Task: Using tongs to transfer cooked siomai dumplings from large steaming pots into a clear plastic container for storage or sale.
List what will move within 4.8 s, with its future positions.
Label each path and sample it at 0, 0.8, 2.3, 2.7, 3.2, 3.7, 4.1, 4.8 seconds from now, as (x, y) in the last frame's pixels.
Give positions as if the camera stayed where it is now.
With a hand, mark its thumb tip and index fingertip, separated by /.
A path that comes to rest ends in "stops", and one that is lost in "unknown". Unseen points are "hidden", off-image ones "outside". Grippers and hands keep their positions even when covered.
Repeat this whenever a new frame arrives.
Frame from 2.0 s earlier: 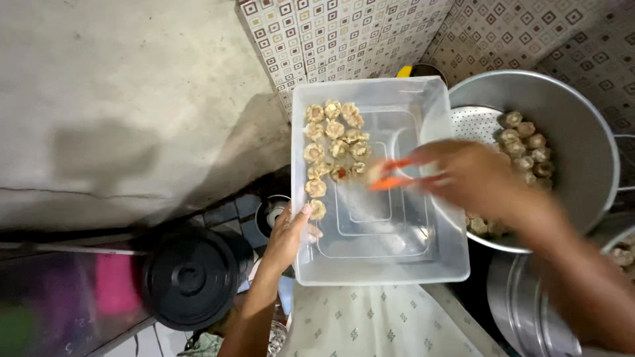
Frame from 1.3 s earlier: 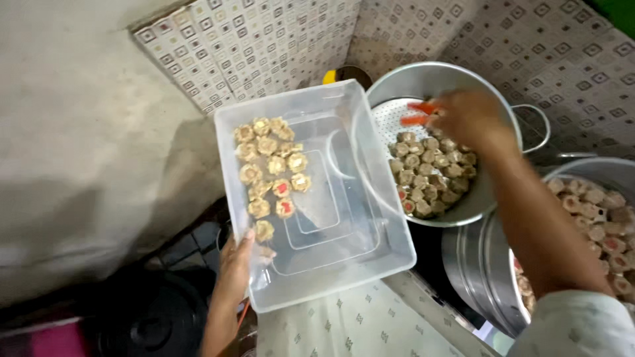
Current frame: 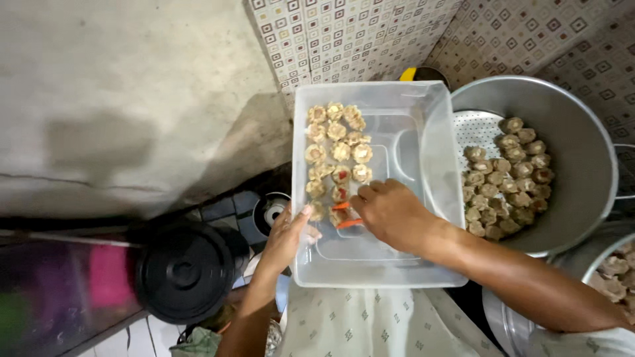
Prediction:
orange tongs: (352, 214) (502, 129) (402, 106) (433, 98) (514, 142) (523, 132) (465, 114) (536, 82)
siomai dumpling: hidden hidden hidden hidden hidden (513, 123) (438, 107) (395, 116)
right hand: (367, 221)/(365, 212) (498, 137)/(513, 128) (407, 122)/(411, 107) (455, 115)/(461, 95) (519, 145)/(533, 148) (527, 141)/(523, 128) (471, 127)/(463, 101) (538, 97)/(548, 88)

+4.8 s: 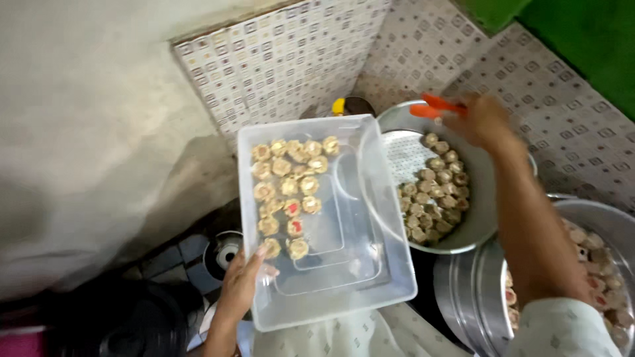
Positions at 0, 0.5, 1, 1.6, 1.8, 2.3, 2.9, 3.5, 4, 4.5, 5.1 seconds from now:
orange tongs: (438, 108) (431, 141) (440, 137) (443, 122) (425, 150) (387, 163) (410, 109) (363, 136) (450, 135) (431, 148) (353, 161)
siomai dumpling: hidden (427, 135) (434, 128) (393, 149) (393, 149) (391, 128) (389, 100) (347, 142) stops
siomai dumpling: hidden hidden hidden hidden hidden hidden hidden hidden hidden (429, 146) (338, 161)
right hand: (442, 120)/(447, 112) (434, 145)/(440, 145) (441, 142)/(441, 142) (446, 133)/(442, 121) (427, 161)/(428, 146) (385, 170)/(388, 163) (412, 122)/(409, 107) (381, 134)/(379, 136) (449, 133)/(468, 139) (443, 149)/(449, 151) (366, 163)/(353, 154)

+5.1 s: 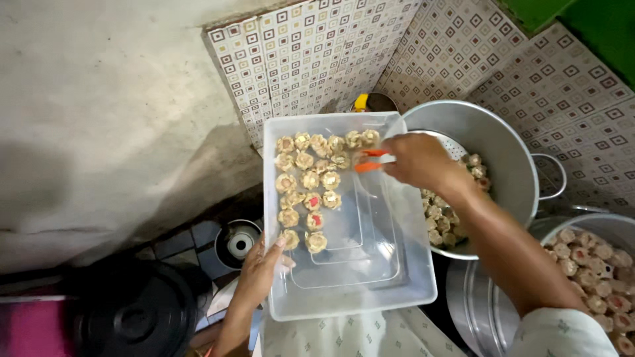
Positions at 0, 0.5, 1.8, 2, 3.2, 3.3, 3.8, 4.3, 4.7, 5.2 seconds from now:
orange tongs: (374, 160) (444, 151) (453, 120) (448, 125) (420, 190) (419, 188) (458, 160) (321, 265) (314, 261) (460, 143)
siomai dumpling: hidden hidden hidden hidden hidden hidden (429, 150) (303, 271) (290, 266) (288, 266)
right hand: (387, 163)/(375, 153) (432, 160)/(448, 149) (461, 130)/(467, 126) (456, 136)/(465, 126) (423, 197)/(430, 186) (430, 195)/(436, 192) (461, 174)/(456, 158) (337, 275)/(327, 251) (327, 271)/(324, 252) (463, 163)/(450, 139)

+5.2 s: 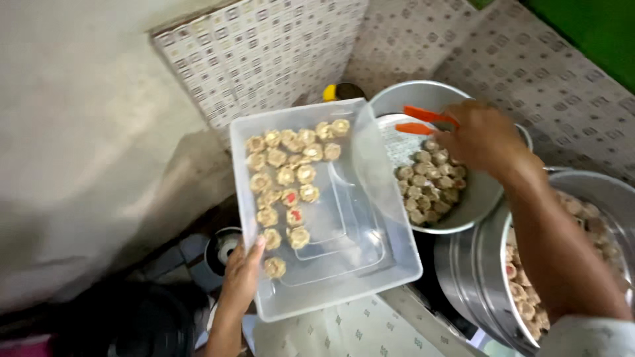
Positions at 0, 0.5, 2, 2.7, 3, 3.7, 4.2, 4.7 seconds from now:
orange tongs: (425, 121) (409, 169) (309, 280) (409, 148) (407, 151) (402, 186) (411, 157) (309, 270)
siomai dumpling: (340, 127) (342, 125) (335, 129) (340, 127) (339, 127) (340, 126) (336, 128) (328, 134)
siomai dumpling: hidden hidden hidden hidden hidden hidden (386, 156) (278, 291)
left hand: (258, 239)/(255, 235) (261, 236)/(262, 230) (264, 237)/(265, 226) (256, 242)/(261, 235) (258, 242)/(260, 231) (259, 239)/(261, 229) (266, 230)/(266, 223) (264, 234)/(259, 219)
right hand: (429, 140)/(415, 119) (421, 169)/(423, 165) (320, 286)/(317, 267) (423, 149)/(424, 153) (416, 162)/(419, 164) (411, 184)/(413, 182) (430, 172)/(416, 151) (319, 280)/(320, 261)

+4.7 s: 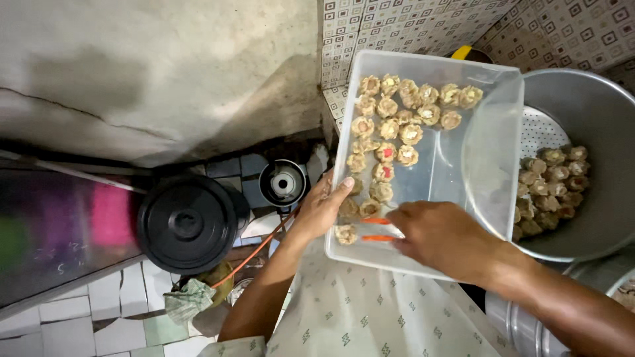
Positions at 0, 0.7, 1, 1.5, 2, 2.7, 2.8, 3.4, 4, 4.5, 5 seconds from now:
clear plastic container: (426, 167) (412, 167) (409, 168) (418, 168) (429, 166) (414, 167) (411, 171) (413, 168) (421, 170) (421, 171) (429, 165)
orange tongs: (381, 229) (561, 181) (515, 193) (553, 165) (377, 233) (590, 143) (558, 179) (518, 185) (563, 185) (515, 184) (483, 199)
siomai dumpling: (428, 94) (435, 89) (433, 91) (433, 94) (436, 92) (438, 89) (437, 91) (437, 89) (445, 92) stops
siomai dumpling: (450, 94) (458, 90) (456, 92) (456, 94) (457, 92) (461, 89) (459, 92) (460, 90) (468, 93) stops
siomai dumpling: (470, 97) (480, 94) (477, 95) (478, 96) (479, 95) (483, 93) (481, 94) (482, 93) (488, 97) stops
siomai dumpling: (450, 120) (454, 117) (452, 118) (454, 119) (457, 117) (458, 116) (455, 119) (457, 116) (464, 119) stops
siomai dumpling: hidden hidden hidden (535, 161) (368, 232) stops
left hand: (355, 177)/(349, 161) (342, 177)/(345, 171) (340, 178)/(341, 167) (346, 180)/(345, 175) (356, 171)/(356, 168) (344, 177)/(347, 170) (344, 177)/(346, 168) (345, 177)/(346, 168) (351, 176)/(351, 166) (351, 177)/(352, 163) (361, 169)/(355, 154)
right hand: (389, 243)/(395, 225) (553, 183)/(565, 188) (525, 202)/(533, 189) (566, 177)/(560, 158) (398, 242)/(390, 225) (592, 156)/(601, 148) (560, 181)/(574, 176) (519, 200)/(527, 180) (563, 191)/(567, 185) (519, 187)/(529, 197) (501, 216)/(494, 185)

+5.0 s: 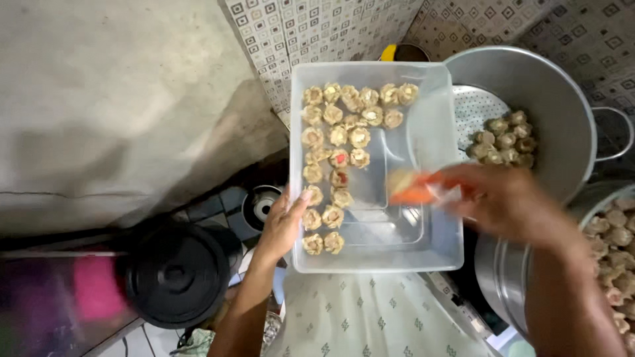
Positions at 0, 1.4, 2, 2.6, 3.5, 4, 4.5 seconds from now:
orange tongs: (427, 188) (382, 217) (488, 150) (480, 134) (387, 199) (370, 212) (380, 224)
siomai dumpling: (401, 182) (354, 242) (361, 239) (363, 238) (360, 237) (361, 235) (354, 240)
right hand: (445, 202)/(434, 174) (410, 226)/(410, 212) (489, 160)/(505, 153) (480, 138)/(491, 146) (392, 216)/(387, 194) (383, 224)/(380, 207) (392, 231)/(391, 219)

